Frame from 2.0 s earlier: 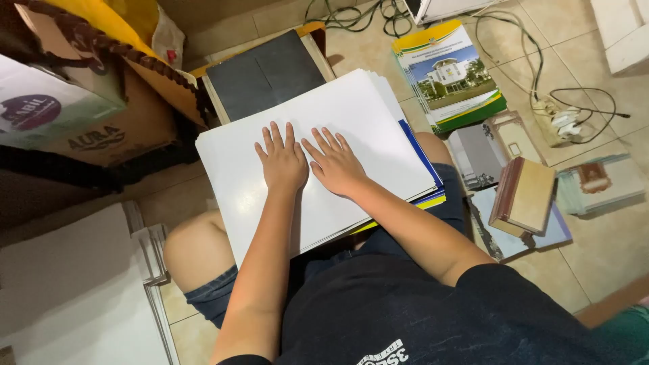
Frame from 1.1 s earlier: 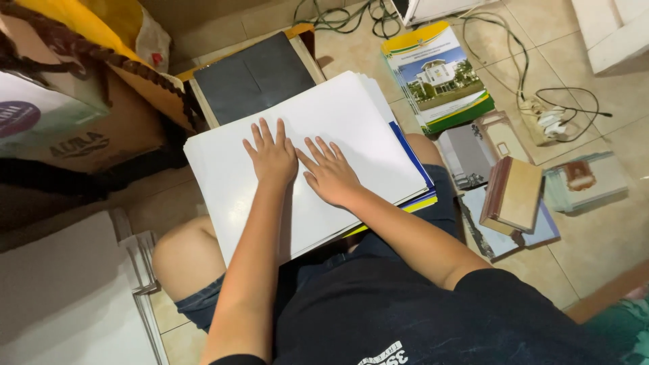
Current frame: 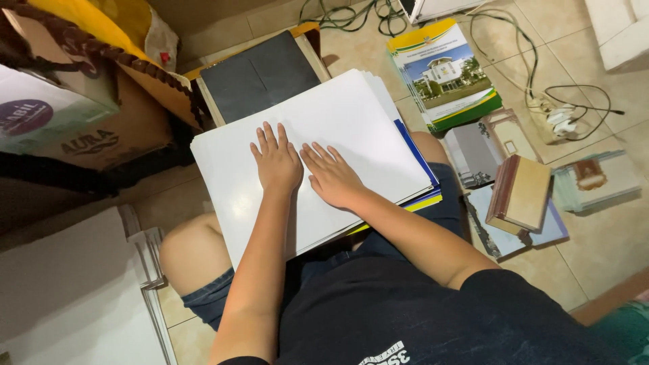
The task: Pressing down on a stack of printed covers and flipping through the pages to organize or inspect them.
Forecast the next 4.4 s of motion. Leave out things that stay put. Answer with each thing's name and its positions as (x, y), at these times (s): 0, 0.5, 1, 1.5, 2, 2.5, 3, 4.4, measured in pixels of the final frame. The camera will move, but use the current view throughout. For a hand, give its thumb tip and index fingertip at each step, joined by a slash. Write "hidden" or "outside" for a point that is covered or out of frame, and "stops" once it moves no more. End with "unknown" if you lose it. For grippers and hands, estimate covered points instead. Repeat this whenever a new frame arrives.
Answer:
right hand: (312, 175)/(302, 152) (309, 169)/(300, 148) (306, 162)/(297, 143) (305, 159)/(296, 139) (303, 157)/(295, 137) (315, 186)/(306, 164) (312, 185)/(303, 163) (304, 160)/(293, 140)

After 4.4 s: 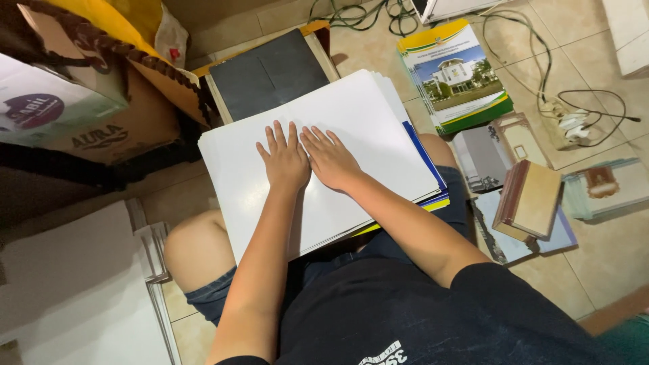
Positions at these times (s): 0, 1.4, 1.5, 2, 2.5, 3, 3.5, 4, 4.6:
left hand: (298, 146)/(291, 126) (299, 142)/(292, 124) (300, 142)/(292, 124) (302, 147)/(295, 128) (299, 131)/(289, 111) (300, 143)/(294, 123) (298, 143)/(289, 123) (297, 143)/(290, 123) (293, 126)/(287, 108)
right hand: (312, 157)/(301, 136) (316, 159)/(306, 139) (315, 158)/(306, 139) (312, 155)/(304, 135) (317, 166)/(310, 145) (321, 166)/(307, 146) (317, 166)/(307, 145) (317, 167)/(307, 146) (318, 173)/(310, 152)

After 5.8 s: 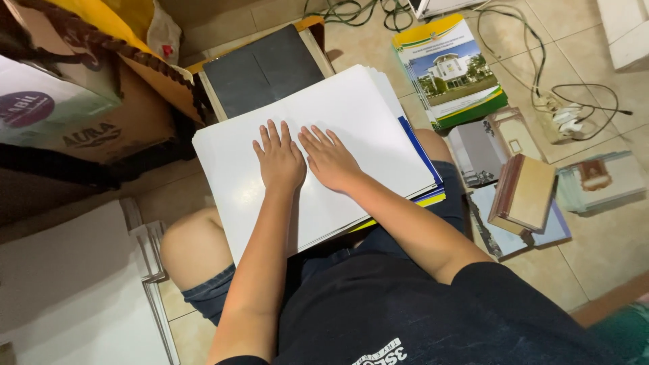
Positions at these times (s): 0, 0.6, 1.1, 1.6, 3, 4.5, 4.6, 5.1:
left hand: (292, 144)/(283, 125) (292, 144)/(283, 125) (296, 136)/(288, 118) (291, 143)/(282, 124) (293, 123)/(282, 106) (296, 132)/(286, 113) (298, 137)/(287, 118) (296, 138)/(285, 118)
right hand: (310, 156)/(300, 136) (309, 153)/(299, 133) (320, 186)/(311, 163) (318, 176)/(310, 154) (325, 150)/(319, 130) (321, 154)/(315, 134) stops

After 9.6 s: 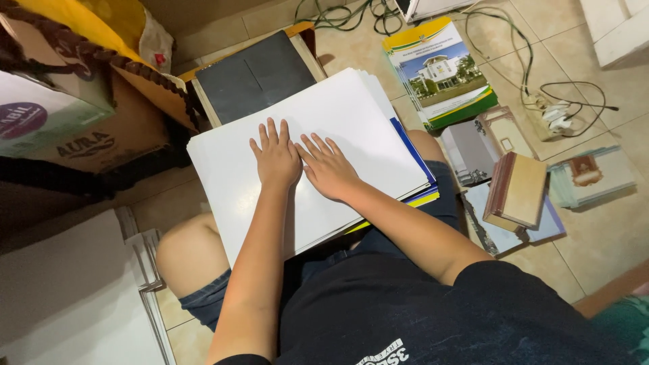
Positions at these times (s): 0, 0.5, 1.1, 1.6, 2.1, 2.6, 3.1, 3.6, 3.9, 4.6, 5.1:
yellow and green printed cover with building photo: (439, 70) (439, 70) (439, 70) (439, 70) (439, 70) (439, 70) (439, 70) (439, 70) (439, 70) (442, 71) (435, 51)
left hand: (289, 144)/(283, 123) (289, 144)/(282, 125) (288, 144)/(282, 125) (288, 145)/(282, 125) (288, 147)/(277, 129) (305, 157)/(294, 138) (295, 119)/(281, 104) (311, 160)/(298, 140) (296, 135)/(282, 118) (296, 133)/(283, 117) (297, 139)/(282, 119)
right hand: (306, 166)/(297, 145) (304, 163)/(296, 143) (304, 163)/(295, 144) (305, 169)/(297, 147) (295, 144)/(284, 123) (315, 143)/(310, 122) (322, 143)/(319, 122) (317, 150)/(312, 127) (340, 198)/(332, 171) (433, 124)/(442, 117) (460, 77)/(458, 73)

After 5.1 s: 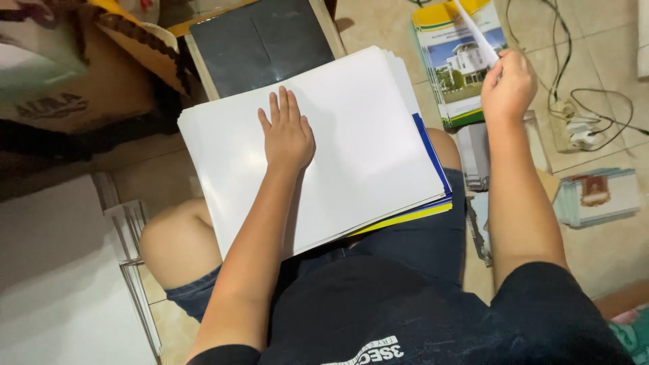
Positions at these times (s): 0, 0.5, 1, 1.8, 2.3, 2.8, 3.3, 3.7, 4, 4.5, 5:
yellow and green printed cover with building photo: (477, 33) (385, 131) (365, 123) (361, 134) (334, 121) (309, 157) (313, 149) stops
left hand: (302, 119)/(288, 94) (314, 142)/(309, 117) (317, 148)/(303, 121) (325, 151)/(307, 122) (309, 148)/(306, 124) (176, 137)/(181, 122) (297, 126)/(289, 103) (296, 127)/(292, 102) stops
right hand: (499, 69)/(498, 64) (365, 200)/(370, 199) (413, 142)/(432, 127) (407, 144)/(420, 117) (352, 149)/(346, 129) (313, 180)/(308, 145) (321, 171)/(309, 146) (322, 171)/(308, 145) (314, 155)/(304, 128) (316, 159)/(305, 134) (316, 157)/(303, 134)

